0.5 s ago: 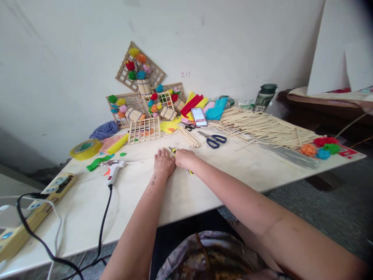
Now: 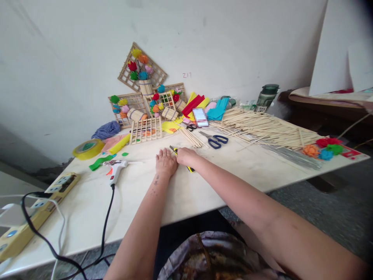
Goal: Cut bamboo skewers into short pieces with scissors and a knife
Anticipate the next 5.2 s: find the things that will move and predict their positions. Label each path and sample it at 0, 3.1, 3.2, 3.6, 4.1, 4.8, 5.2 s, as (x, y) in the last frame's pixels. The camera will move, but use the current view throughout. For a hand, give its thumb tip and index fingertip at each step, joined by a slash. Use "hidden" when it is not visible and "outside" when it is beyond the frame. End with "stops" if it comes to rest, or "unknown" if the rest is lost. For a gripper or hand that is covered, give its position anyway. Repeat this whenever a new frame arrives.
yellow and black utility knife: (182, 159) (189, 167) (189, 166) (186, 164) (182, 159) (190, 164) (193, 163)
right hand: (176, 158)/(177, 156) (186, 167)/(185, 161) (187, 167)/(186, 161) (184, 165)/(182, 159) (178, 160)/(178, 155) (189, 163)/(187, 158) (188, 160)/(189, 156)

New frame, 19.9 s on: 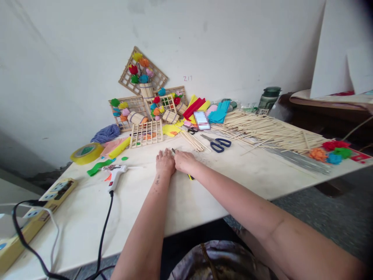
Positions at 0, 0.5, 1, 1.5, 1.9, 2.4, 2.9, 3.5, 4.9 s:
yellow and black utility knife: (182, 164) (182, 158) (188, 156) (187, 151) stops
large blue-handled scissors: (216, 143) (216, 143) (216, 143) (216, 143) (216, 143) (216, 143) (199, 133) (186, 152) (189, 151)
short bamboo skewer: hidden hidden (173, 153) (164, 148) (172, 145) stops
left hand: (173, 158)/(170, 150) (172, 157)/(170, 151) (169, 156)/(168, 156) (162, 152)/(161, 154) (172, 146)/(174, 151) stops
right hand: (176, 163)/(174, 158) (177, 156)/(176, 149) (181, 151)/(180, 148) (179, 146)/(180, 145) (194, 140)/(194, 137) (216, 144)/(216, 139) (197, 133)/(194, 136) (183, 158)/(183, 155) (186, 158)/(185, 157)

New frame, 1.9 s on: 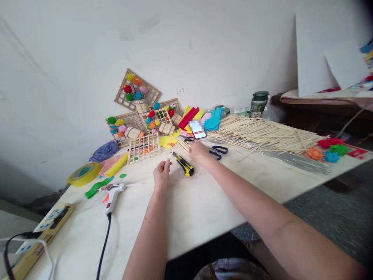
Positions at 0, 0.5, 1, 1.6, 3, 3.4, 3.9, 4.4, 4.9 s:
large blue-handled scissors: (215, 151) (213, 151) (193, 145) (182, 165) (184, 165) (189, 165) (210, 152) stops
short bamboo skewer: (169, 159) (169, 158) (164, 158) (165, 160) (167, 159) (167, 159) (175, 158) (177, 154) (178, 155)
left hand: (169, 160)/(171, 165) (169, 160)/(172, 163) (164, 159)/(168, 162) (166, 159)/(170, 163) (167, 159)/(170, 164) (165, 160)/(168, 166) (173, 161)/(175, 162) (176, 158)/(180, 162) (180, 160)/(179, 163)
right hand: (191, 151)/(190, 148) (213, 153)/(213, 148) (192, 145)/(190, 148) (180, 172)/(180, 168) (183, 172)/(182, 170) (187, 165)/(189, 169) (209, 154)/(210, 152) (180, 147)/(174, 153) (181, 145)/(180, 156)

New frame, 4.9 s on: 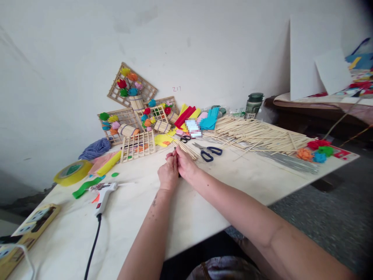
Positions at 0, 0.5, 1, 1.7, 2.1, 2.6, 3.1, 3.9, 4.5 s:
yellow and black utility knife: (178, 164) (178, 164) (178, 164) (178, 164) (178, 164) (180, 161) (179, 163) (174, 169) (169, 160)
short bamboo skewer: (174, 153) (174, 157) (169, 160) (169, 161) (172, 161) hidden hidden (161, 159) (163, 160)
left hand: (175, 159)/(175, 161) (175, 159)/(176, 161) (170, 158)/(172, 156) (169, 157)/(170, 158) (173, 160)/(171, 161) (181, 165)/(175, 160) (180, 173)/(181, 163) (161, 162)/(161, 163) (165, 158)/(164, 161)
right hand: (177, 143)/(176, 154) (182, 144)/(179, 151) (205, 124)/(196, 133) (175, 167)/(175, 168) (176, 164)/(175, 165) (184, 156)/(184, 158) (183, 151)/(181, 152) (169, 152)/(172, 149) (169, 157)/(169, 155)

